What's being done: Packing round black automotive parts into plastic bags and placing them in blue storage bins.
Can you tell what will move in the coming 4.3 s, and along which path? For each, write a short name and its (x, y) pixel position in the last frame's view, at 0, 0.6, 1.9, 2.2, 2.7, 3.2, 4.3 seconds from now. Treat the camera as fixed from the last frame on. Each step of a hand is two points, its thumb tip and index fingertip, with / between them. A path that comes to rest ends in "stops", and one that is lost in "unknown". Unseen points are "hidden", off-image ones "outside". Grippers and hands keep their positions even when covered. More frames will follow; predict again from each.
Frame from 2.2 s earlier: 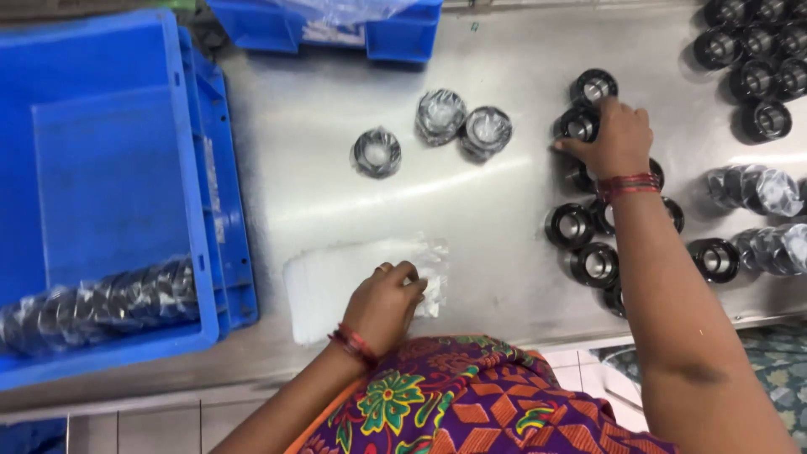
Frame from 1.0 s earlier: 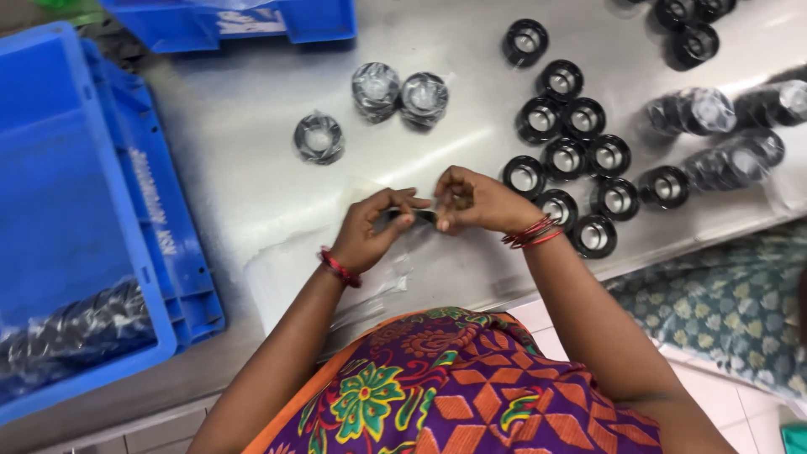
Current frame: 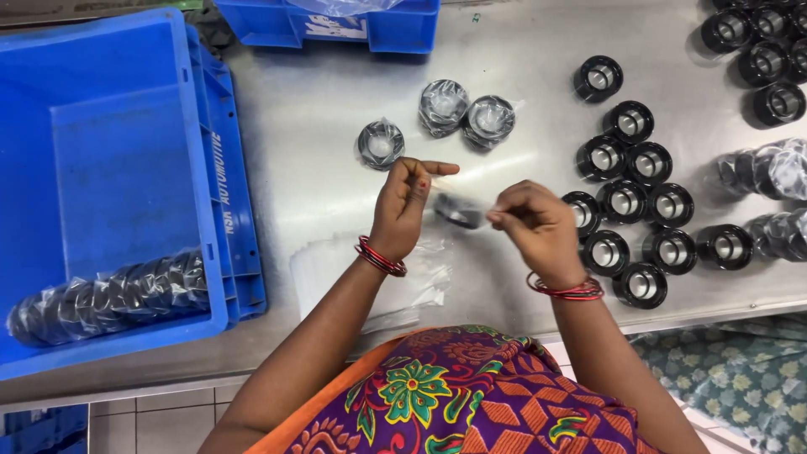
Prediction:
black round metal part: (458, 211) (480, 200) (502, 122) stops
black round metal part: (579, 212) (579, 212) (549, 230) (520, 240) (459, 224) (452, 207) (435, 206)
small clear plastic bag: (462, 206) (482, 210) (502, 122) stops
small clear plastic bag: hidden hidden (446, 223) (445, 210) (432, 213) (447, 210) (434, 210)
left hand: (430, 177)/(433, 182) (459, 224)/(456, 214) (483, 241)/(479, 241) (472, 239)/(472, 234) (455, 223)/(456, 215) (435, 189)/(431, 197) (454, 183)/(448, 180)
right hand: (492, 218)/(499, 214) (477, 208)/(483, 202) (545, 260)/(562, 206) (527, 261)/(512, 219) (474, 238)/(474, 222) (475, 223)/(487, 181) (482, 248)/(480, 149)

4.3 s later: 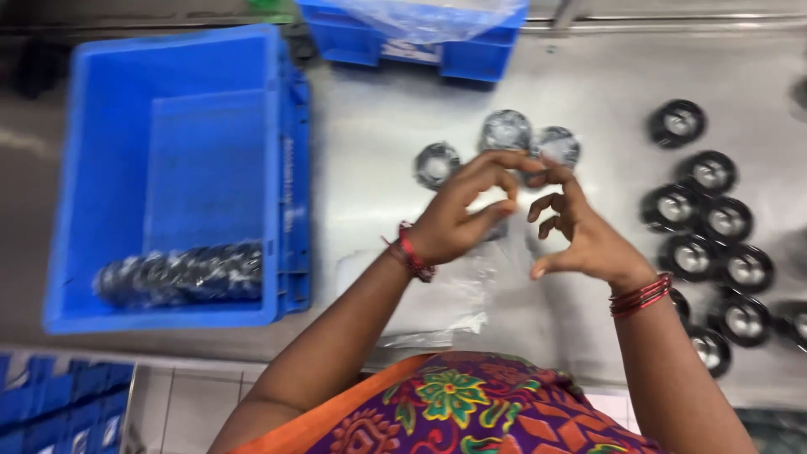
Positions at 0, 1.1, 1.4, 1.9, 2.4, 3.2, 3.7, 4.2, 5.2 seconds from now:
black round metal part: (494, 221) (515, 126) (523, 121) stops
black round metal part: (677, 124) (677, 124) (642, 174) (594, 240) (521, 269) (525, 258) (534, 251) (547, 233) (570, 201)
small clear plastic bag: (494, 224) (512, 126) (523, 121) stops
small clear plastic bag: hidden hidden (470, 273) (471, 267) (470, 240) (527, 261) (555, 247) (575, 243) (570, 201)
left hand: (514, 201)/(509, 197) (458, 262)/(465, 243) (468, 302)/(489, 300) (504, 269)/(502, 269) (501, 267)/(499, 263) (508, 252)/(501, 258) (518, 229)/(510, 241) (594, 269)/(588, 263) (504, 300)/(503, 299)
right hand: (534, 268)/(545, 171) (492, 148)/(518, 122) (620, 116)/(664, 73) (583, 266)/(576, 213) (528, 273)/(534, 253) (548, 261)/(559, 244) (593, 260)/(595, 257) unknown

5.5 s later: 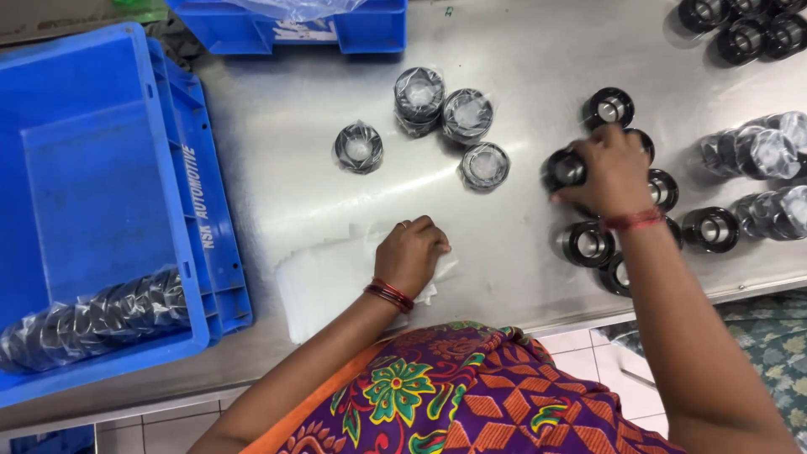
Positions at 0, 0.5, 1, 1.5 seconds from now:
black round metal part: (566, 170) (466, 258) (428, 233) (475, 223)
small clear plastic bag: (410, 246) (407, 236) (369, 236) (381, 216)
left hand: (445, 249)/(440, 252) (443, 251)/(441, 246) (406, 241)/(401, 240) (425, 247)/(423, 244)
right hand: (559, 203)/(571, 150) (470, 264)/(473, 237) (452, 244)/(454, 225) (501, 240)/(503, 224)

